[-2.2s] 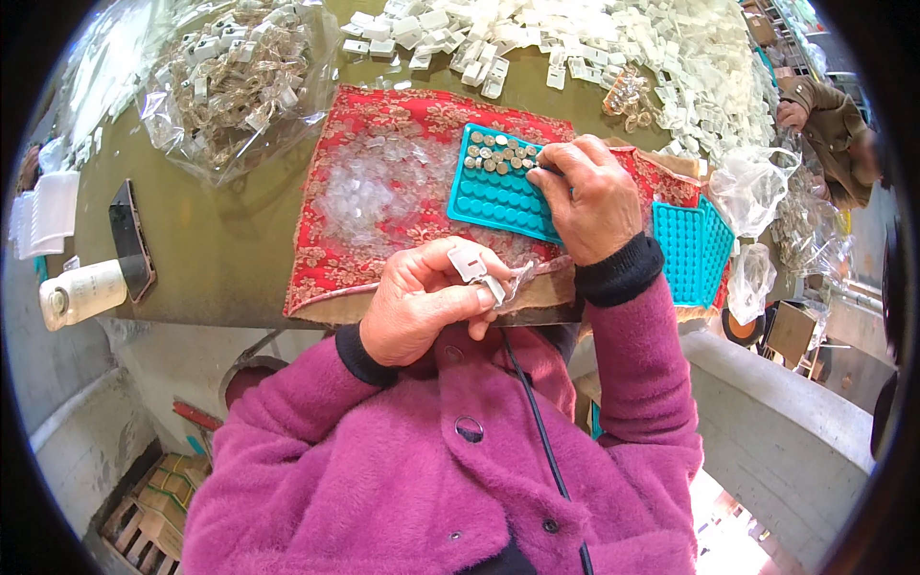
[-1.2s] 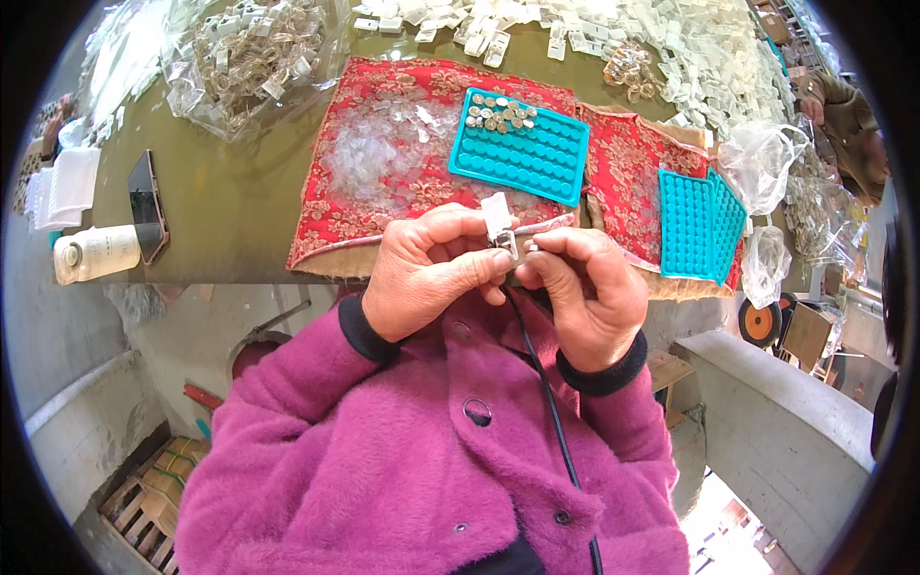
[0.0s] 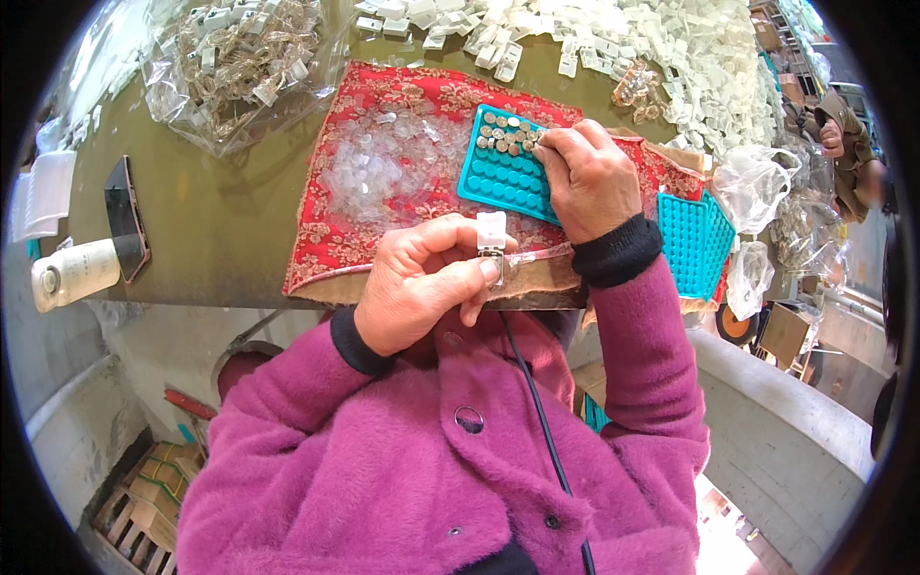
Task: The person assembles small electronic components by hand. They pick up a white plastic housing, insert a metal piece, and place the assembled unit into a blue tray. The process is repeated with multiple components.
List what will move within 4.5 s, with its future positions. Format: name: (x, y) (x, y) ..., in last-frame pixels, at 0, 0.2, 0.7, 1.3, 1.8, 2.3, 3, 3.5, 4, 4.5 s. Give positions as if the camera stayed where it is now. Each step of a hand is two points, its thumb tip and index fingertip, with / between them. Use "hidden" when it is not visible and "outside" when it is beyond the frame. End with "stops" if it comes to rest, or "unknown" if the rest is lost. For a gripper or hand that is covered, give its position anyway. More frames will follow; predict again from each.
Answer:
white battery housing with LED wire: (492, 241) (484, 228) (505, 253) (505, 284) (496, 317) (495, 314) (462, 328) (440, 315) (435, 314) (384, 295)
silver button cell: (532, 145) (540, 167) (513, 271) hidden hidden hidden hidden hidden hidden hidden
left hand: (489, 268)/(511, 245) (491, 260)/(504, 229) (504, 286)/(511, 256) (511, 310)/(523, 270) (489, 336)/(501, 287) (479, 321)/(497, 299) (464, 341)/(470, 314) (444, 330)/(444, 301) (442, 334)/(441, 297) (405, 315)/(391, 285)
right hand: (538, 149)/(545, 143) (550, 174)/(556, 170) (525, 276)/(519, 281) (545, 292)/(536, 273) (509, 327)/(497, 327) (513, 319)/(495, 319) (468, 334)/(473, 337) (448, 317)/(451, 323) (444, 310)/(453, 322) (422, 279)/(431, 262)

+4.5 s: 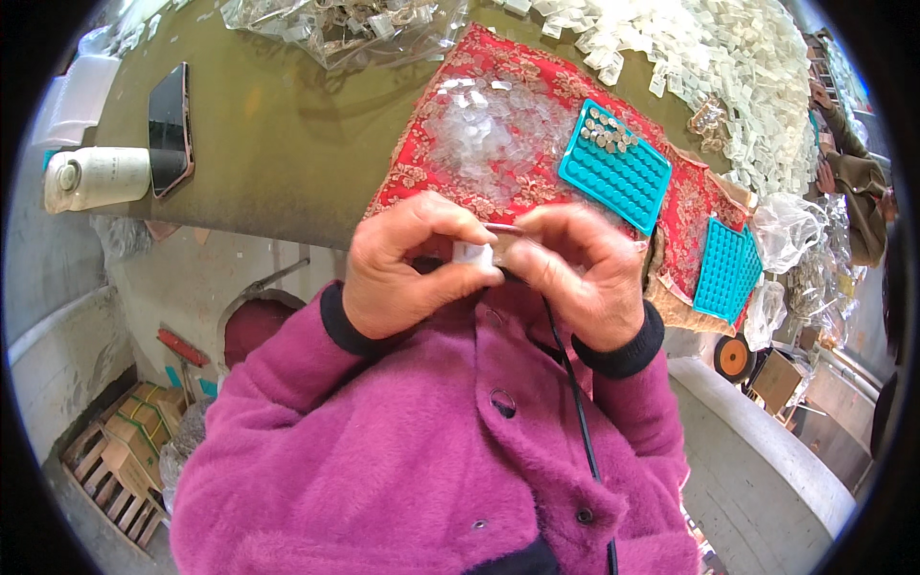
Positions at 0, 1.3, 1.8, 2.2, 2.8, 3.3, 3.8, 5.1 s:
white battery housing with LED wire: (473, 254) (521, 227) (542, 231) (551, 231) (559, 224) (558, 233) (449, 82) hidden
left hand: (488, 279)/(485, 245) (514, 234)/(506, 199) (529, 229)/(527, 198) (536, 227)/(541, 196) (532, 212)/(552, 196) (541, 222)/(558, 205) (428, 93)/(448, 60) (686, 113)/(702, 108)
right hand: (515, 246)/(523, 232) (568, 203)/(572, 194) (579, 199)/(578, 187) (583, 204)/(592, 196) (583, 225)/(585, 217) (571, 232)/(579, 226) (543, 215)/(556, 221) (696, 231)/(713, 217)

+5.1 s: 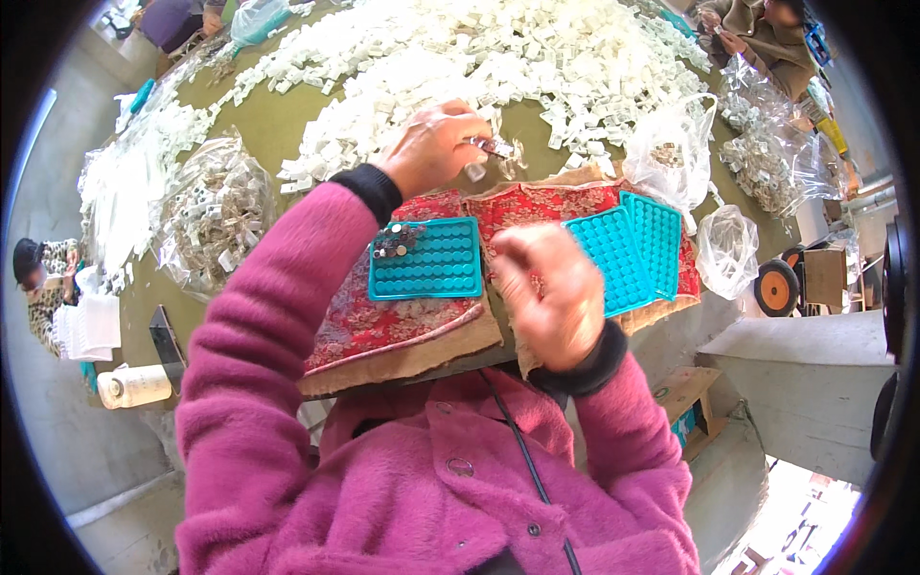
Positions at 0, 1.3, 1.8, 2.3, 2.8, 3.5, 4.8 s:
small dark module with LED wire: (492, 145) (455, 169) (457, 155) (461, 162) (464, 158) (450, 147) (337, 286)
left hand: (480, 152)/(488, 135) (440, 162)/(443, 164) (438, 163)/(441, 149) (441, 166)/(446, 157) (444, 153)/(442, 153) (434, 148)/(432, 149) (336, 292)/(334, 269)
right hand: (505, 263)/(505, 241) (464, 173)/(459, 159) (475, 166)/(474, 148) (466, 168)/(465, 151) (465, 165)/(467, 149) (457, 158)/(460, 147) (363, 284)/(354, 256)

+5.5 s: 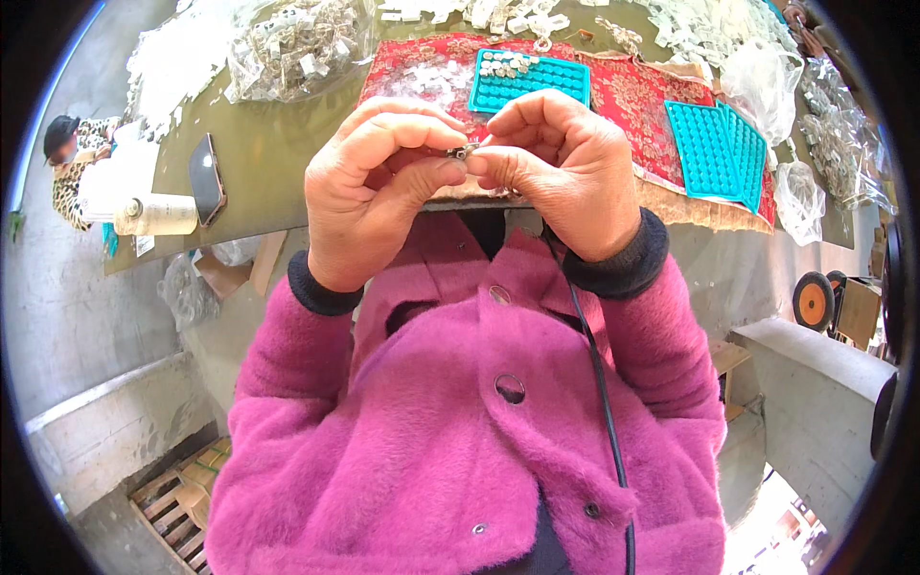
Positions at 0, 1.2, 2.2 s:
small dark module with LED wire: (461, 152) (530, 243) (560, 138)
left hand: (460, 171)/(459, 142) (511, 252)/(524, 238) (386, 163)/(372, 169)
right hand: (478, 153)/(484, 134) (546, 250)/(544, 242) (568, 148)/(566, 136)

